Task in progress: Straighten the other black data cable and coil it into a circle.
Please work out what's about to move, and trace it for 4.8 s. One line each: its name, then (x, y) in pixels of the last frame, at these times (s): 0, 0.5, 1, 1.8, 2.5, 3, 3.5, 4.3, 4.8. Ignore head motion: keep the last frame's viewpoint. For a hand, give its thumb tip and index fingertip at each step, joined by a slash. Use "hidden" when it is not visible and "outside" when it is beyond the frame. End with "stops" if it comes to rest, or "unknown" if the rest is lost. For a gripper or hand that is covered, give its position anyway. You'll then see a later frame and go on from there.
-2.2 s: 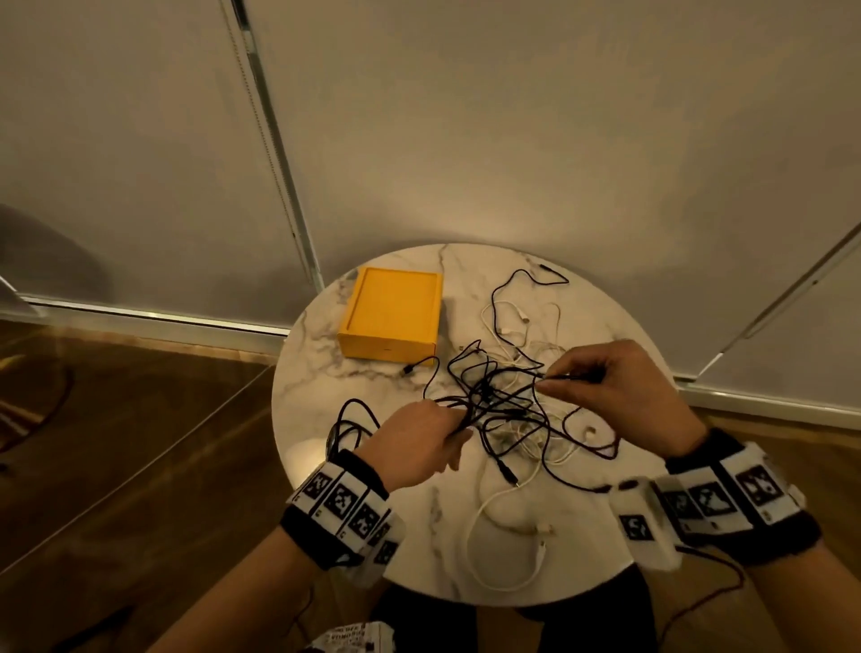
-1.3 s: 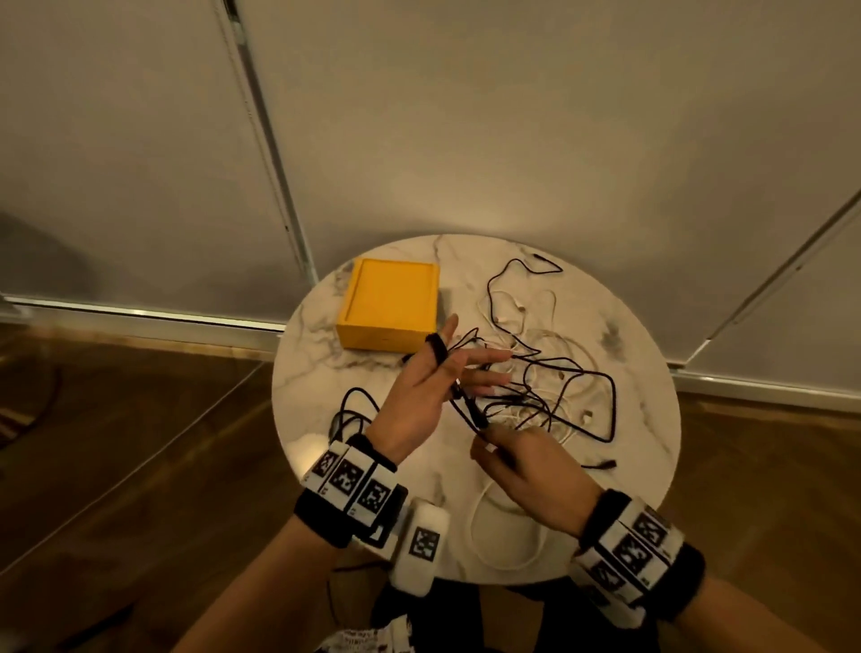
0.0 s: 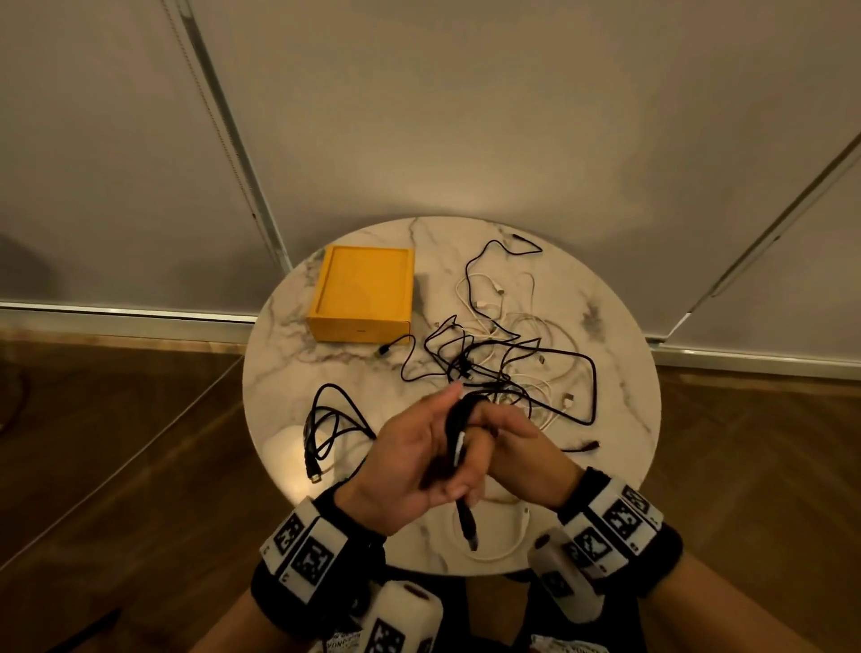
thin black USB cable: (456, 428) (398, 408) (459, 479) (430, 425) (405, 376) (418, 442) (460, 493) (366, 390) (410, 468)
left hand: (471, 384)/(532, 427) (387, 366)/(393, 337) (486, 490)/(497, 506) (441, 393)/(464, 353) (425, 376)/(444, 330) (442, 460)/(442, 488) (474, 510)/(507, 563) (385, 384)/(383, 333) (436, 473)/(457, 496)
right hand: (463, 437)/(453, 445) (438, 494)/(437, 494) (485, 454)/(466, 445) (442, 482)/(445, 489) (427, 435)/(411, 439) (451, 423)/(444, 418) (411, 398)/(430, 434) (411, 487)/(390, 481) (470, 404)/(438, 398)

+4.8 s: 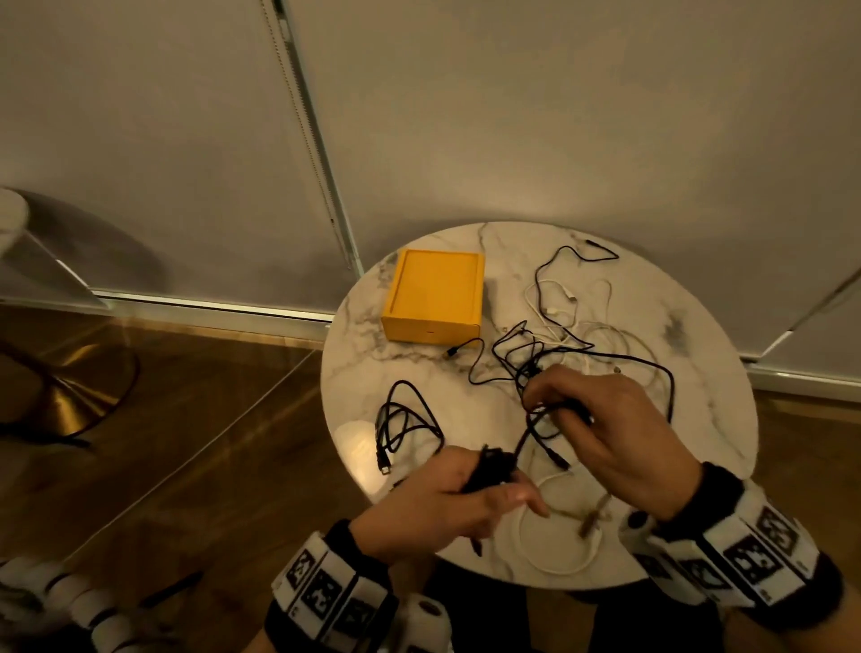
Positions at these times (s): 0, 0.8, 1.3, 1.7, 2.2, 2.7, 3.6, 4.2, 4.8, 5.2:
thin black USB cable: (495, 466) (462, 362) (487, 380) (506, 433) (508, 442) (563, 413) (556, 420) (560, 421) (482, 422) (441, 464)
left hand: (521, 474)/(542, 499) (449, 324)/(469, 313) (512, 393)/(513, 369) (534, 434)/(519, 472) (504, 410)/(497, 447) (554, 371)/(551, 388) (557, 374)/(554, 399) (557, 358)/(554, 384) (475, 375)/(480, 388) (442, 424)/(445, 435)
right hand: (559, 408)/(525, 399) (468, 434)/(474, 449) (516, 454)/(494, 434) (551, 444)/(530, 413) (540, 416)/(497, 415) (576, 397)/(553, 392) (571, 416)/(570, 409) (566, 394)/(542, 427) (471, 446)/(478, 442) (471, 497)/(455, 447)

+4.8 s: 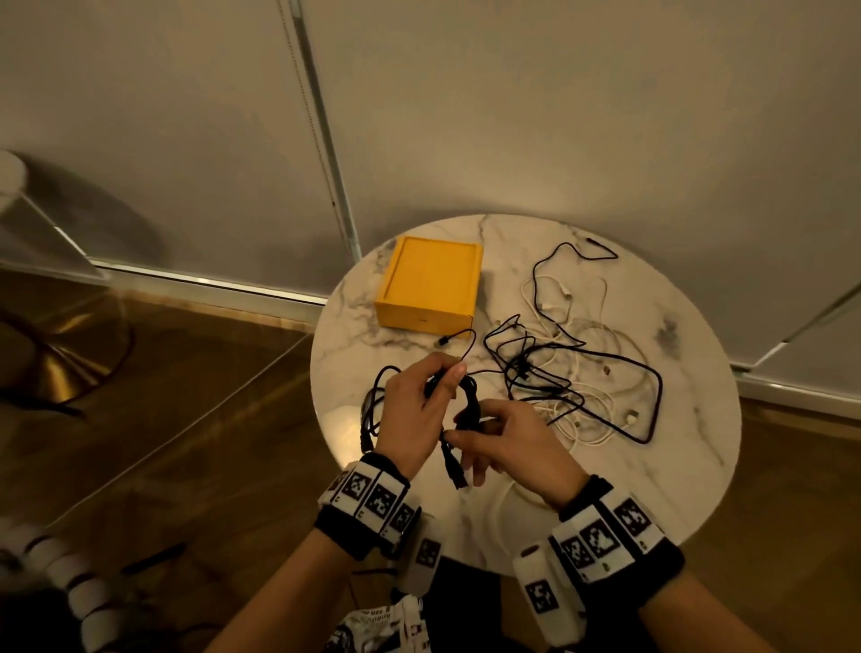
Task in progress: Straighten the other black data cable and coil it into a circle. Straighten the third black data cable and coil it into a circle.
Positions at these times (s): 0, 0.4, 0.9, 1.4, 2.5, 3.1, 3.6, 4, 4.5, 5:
thin black USB cable: (461, 411) (420, 451) (425, 477) stops
thick black data cable: (377, 401) (377, 401) (377, 401) (390, 412) (461, 305) (511, 343) (496, 335) (456, 345) (488, 383) (466, 372)
left hand: (459, 364)/(463, 378) (425, 411)/(428, 422) (418, 463)/(423, 448) (383, 413)/(380, 412) (389, 330)/(399, 306) (454, 322)/(457, 324) (516, 321)/(527, 361) (478, 293)/(495, 265) (517, 355)/(520, 429) (408, 254)/(443, 287)
right hand: (449, 434)/(457, 431) (448, 484)/(436, 435) (436, 500)/(447, 473) (453, 462)/(449, 458) (512, 285)/(490, 285) (554, 303)/(549, 325) (502, 306)/(505, 327) (455, 403)/(458, 386) (516, 355)/(516, 350) (484, 386)/(490, 400)

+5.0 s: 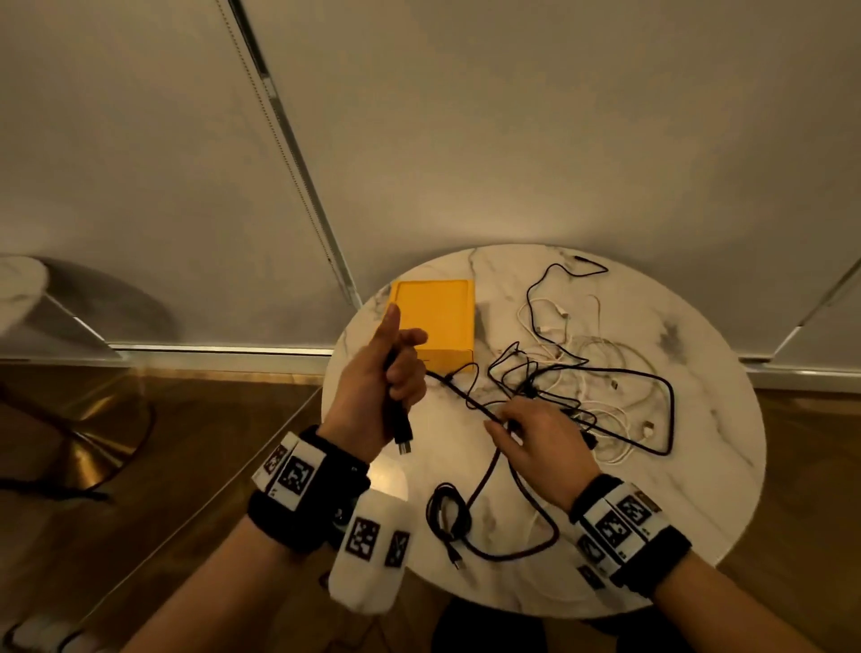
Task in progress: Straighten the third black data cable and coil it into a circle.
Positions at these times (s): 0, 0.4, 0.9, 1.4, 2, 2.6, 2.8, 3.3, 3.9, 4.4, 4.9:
thick black data cable: (464, 411) (452, 431) (464, 464) (397, 407) (452, 401) (444, 387) (447, 369) (446, 388) (503, 396) (430, 418) (449, 466)
left hand: (390, 307)/(427, 333) (483, 425)/(467, 431) (487, 474)/(439, 500) (380, 378)/(388, 429) (448, 317)/(497, 332) (446, 316)/(492, 323) (466, 336)/(480, 299) (481, 394)/(476, 382) (527, 385)/(556, 342) (458, 429)/(441, 441) (461, 491)/(452, 505)
right hand: (486, 421)/(495, 433) (468, 488)/(481, 488) (470, 473)/(513, 446) (555, 360)/(573, 404) (492, 357)/(491, 326) (451, 391)/(453, 412) (451, 427)/(451, 433) (503, 420)/(479, 418) (440, 467)/(447, 488) (461, 468)/(461, 469) (459, 485)/(442, 453)

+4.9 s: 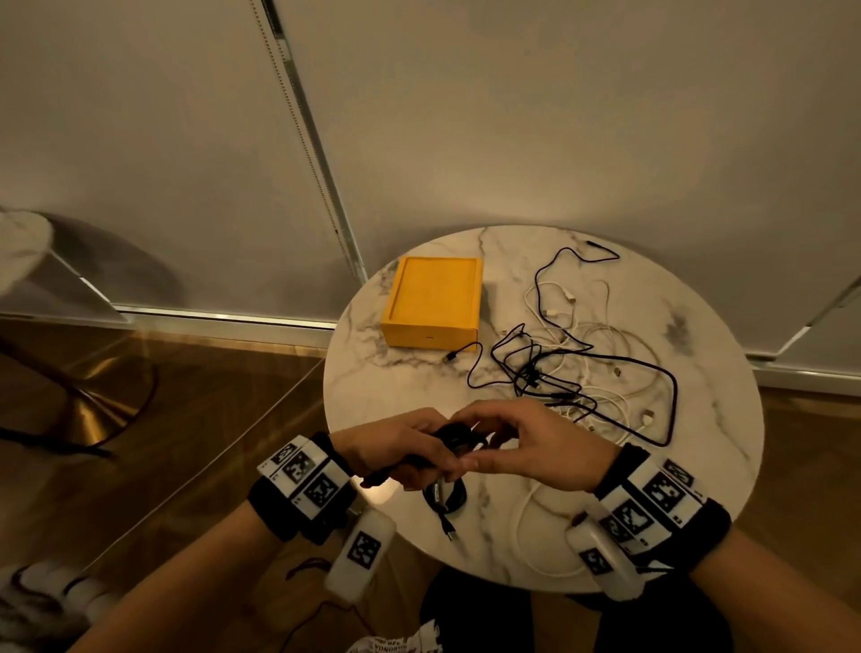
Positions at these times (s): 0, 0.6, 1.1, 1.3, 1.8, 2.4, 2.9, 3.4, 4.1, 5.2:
thick black data cable: (452, 439) (464, 427) (476, 449) (482, 457) (466, 457) (454, 514) (447, 477) (450, 480) (451, 464) (437, 442)
left hand: (463, 463)/(453, 477) (460, 406)/(468, 403) (464, 425)/(476, 410) (471, 441)/(481, 424) (451, 440)/(451, 423) (447, 517)/(443, 486) (431, 479)/(427, 449) (435, 476)/(440, 447) (437, 463)/(435, 428) (423, 442)/(414, 426)
right hand: (460, 458)/(445, 427) (478, 423)/(478, 416) (481, 451)/(486, 446) (486, 453)/(493, 443) (464, 447)/(486, 460) (447, 498)/(448, 509) (451, 460)/(444, 484) (435, 451)/(433, 473) (455, 435)/(451, 467) (451, 446)/(440, 442)

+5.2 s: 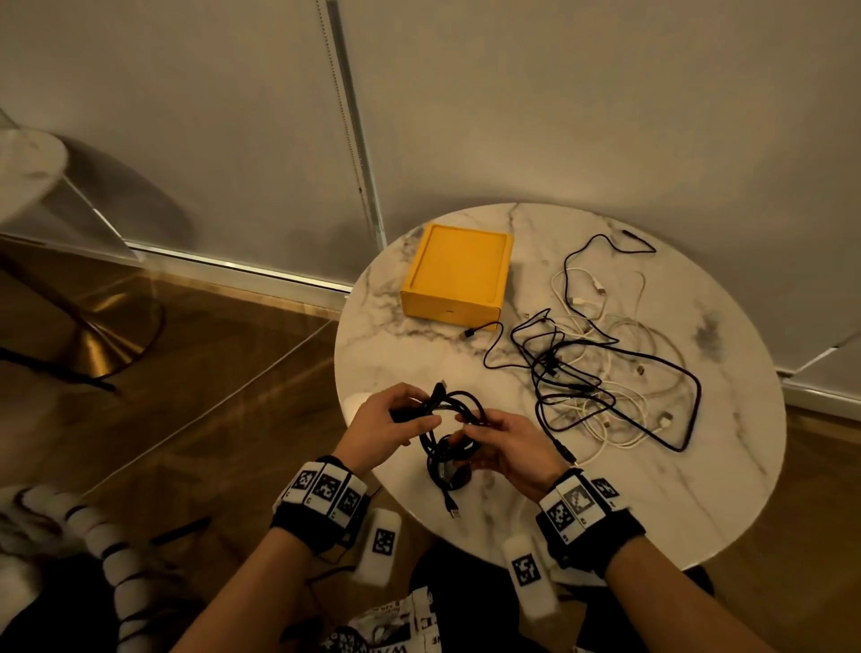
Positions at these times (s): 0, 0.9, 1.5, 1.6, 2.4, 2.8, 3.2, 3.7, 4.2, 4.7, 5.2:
thick black data cable: (451, 420) (420, 413) (419, 415) (414, 415) (418, 412) (422, 411) (416, 413) (411, 420) (414, 416) (408, 415) (396, 396)
left hand: (437, 419)/(428, 401) (423, 423)/(394, 390) (412, 424)/(399, 390) (411, 424)/(395, 388) (414, 422)/(398, 386) (425, 412)/(413, 378) (404, 419)/(405, 409) (403, 425)/(385, 412) (406, 412)/(401, 387) (400, 405)/(393, 408) (383, 387)/(402, 393)
right hand: (466, 426)/(454, 420) (457, 427)/(454, 404) (455, 414)/(449, 398) (450, 413)/(440, 412) (458, 420)/(455, 410) (460, 420)/(455, 404) (434, 422)/(438, 433) (432, 434)/(435, 421) (432, 430)/(434, 413) (431, 426)/(429, 409) (421, 395)/(413, 372)

